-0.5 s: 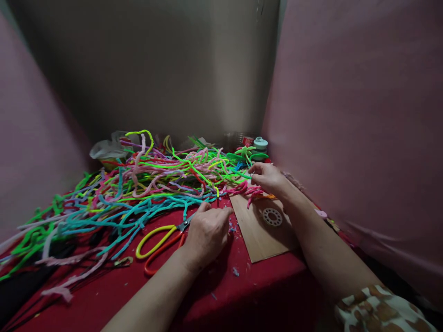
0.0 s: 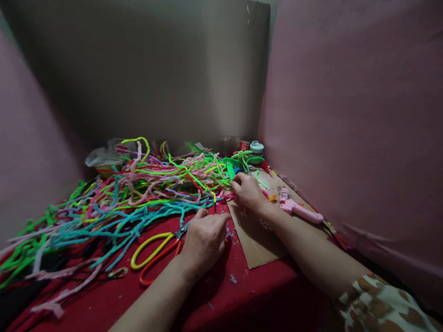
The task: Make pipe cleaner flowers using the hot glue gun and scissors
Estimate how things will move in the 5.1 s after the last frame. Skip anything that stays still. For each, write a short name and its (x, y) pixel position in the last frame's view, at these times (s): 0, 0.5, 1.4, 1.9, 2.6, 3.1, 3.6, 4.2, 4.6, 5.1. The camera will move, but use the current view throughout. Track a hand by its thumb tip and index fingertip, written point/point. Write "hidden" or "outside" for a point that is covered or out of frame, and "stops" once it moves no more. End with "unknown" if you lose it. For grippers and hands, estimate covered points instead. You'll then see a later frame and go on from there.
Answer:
green pipe cleaner leaf: (230, 171) (234, 180) (233, 181) (235, 181) (231, 191) (223, 199) hidden hidden hidden hidden
left hand: (221, 225)/(229, 223) (222, 225)/(231, 222) (223, 223)/(230, 220) (220, 222)/(227, 219) (215, 206)/(210, 193) (212, 205)/(214, 205) (214, 209)/(215, 217) (181, 197)/(183, 197) (138, 224)/(139, 225) (200, 210)/(202, 209)
right hand: (231, 183)/(229, 184) (244, 188)/(239, 188) (242, 190)/(237, 190) (252, 171)/(246, 168) (237, 174)/(236, 172) (226, 196)/(218, 184) (219, 202)/(216, 206) (228, 193)/(224, 195) (236, 201)/(230, 207) (222, 201)/(214, 198)

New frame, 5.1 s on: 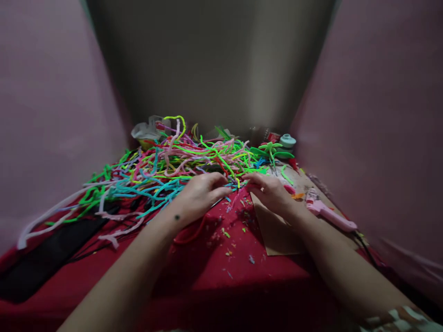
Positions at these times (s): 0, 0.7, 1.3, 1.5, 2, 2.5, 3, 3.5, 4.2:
pink hot glue gun: (327, 212) (315, 201) (319, 204) (319, 204) (333, 177) (259, 169) (260, 172) stops
pink pipe cleaner petal: hidden (246, 181) (241, 179) (241, 180) (239, 173) (220, 163) (223, 165) stops
left hand: (230, 189)/(231, 189) (247, 191)/(245, 198) (244, 189)/(238, 194) (244, 189)/(238, 195) (243, 183)/(241, 190) (222, 174)/(225, 179) (223, 177)/(227, 183) stops
right hand: (249, 186)/(242, 181) (319, 198)/(315, 188) (327, 217)/(320, 193) (328, 214)/(319, 198) (318, 193)/(315, 187) (253, 183)/(249, 179) (254, 185)/(248, 169) (253, 186)/(250, 168) (256, 188)/(252, 184)

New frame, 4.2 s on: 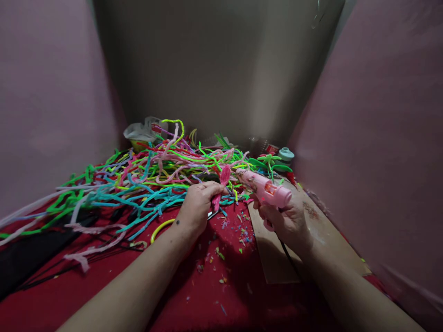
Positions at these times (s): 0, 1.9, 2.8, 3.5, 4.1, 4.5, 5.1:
right hand: (259, 205)/(254, 200) (255, 210)/(249, 188) (256, 210)/(248, 194) (255, 209)/(246, 190) (256, 208)/(251, 185) (256, 208)/(248, 188) (258, 207)/(249, 190)

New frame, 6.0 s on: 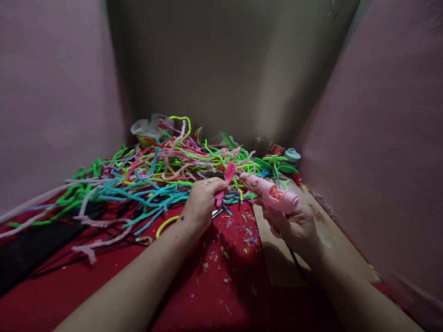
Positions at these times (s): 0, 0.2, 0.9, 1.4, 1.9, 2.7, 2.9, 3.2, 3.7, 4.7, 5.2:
right hand: (263, 209)/(253, 190) (263, 211)/(255, 194) (261, 214)/(252, 199) (263, 211)/(257, 190) (264, 210)/(258, 186) (262, 215)/(254, 207) (264, 212)/(253, 191) (267, 207)/(255, 182) (268, 212)/(257, 194) (265, 214)/(259, 218) (265, 215)/(259, 214)

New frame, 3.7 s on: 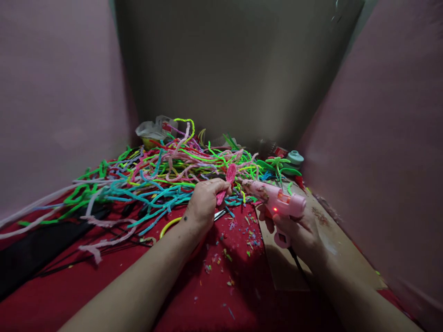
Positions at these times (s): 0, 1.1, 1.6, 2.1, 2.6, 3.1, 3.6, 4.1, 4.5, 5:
pink hot glue gun: (279, 200) (277, 202) (276, 201) (277, 201) (278, 200) (281, 198) (284, 196) (282, 196) (279, 200) (302, 199)
right hand: (272, 215)/(261, 196) (269, 216)/(263, 221) (270, 217)/(263, 216) unknown

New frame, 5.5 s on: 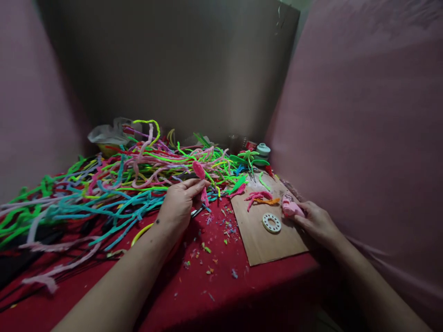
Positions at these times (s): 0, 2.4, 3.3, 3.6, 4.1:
pink hot glue gun: (291, 207) (303, 219) stops
pink pipe cleaner petal: (199, 172) hidden (206, 183) (202, 182) (202, 183)
pink pipe cleaner petal: (239, 191) (219, 188) (223, 186) (241, 195) (242, 195)
right hand: (292, 213)/(291, 211) (209, 195)/(202, 188) (221, 187)/(223, 190) (237, 196)/(237, 195) (268, 193)/(266, 193)

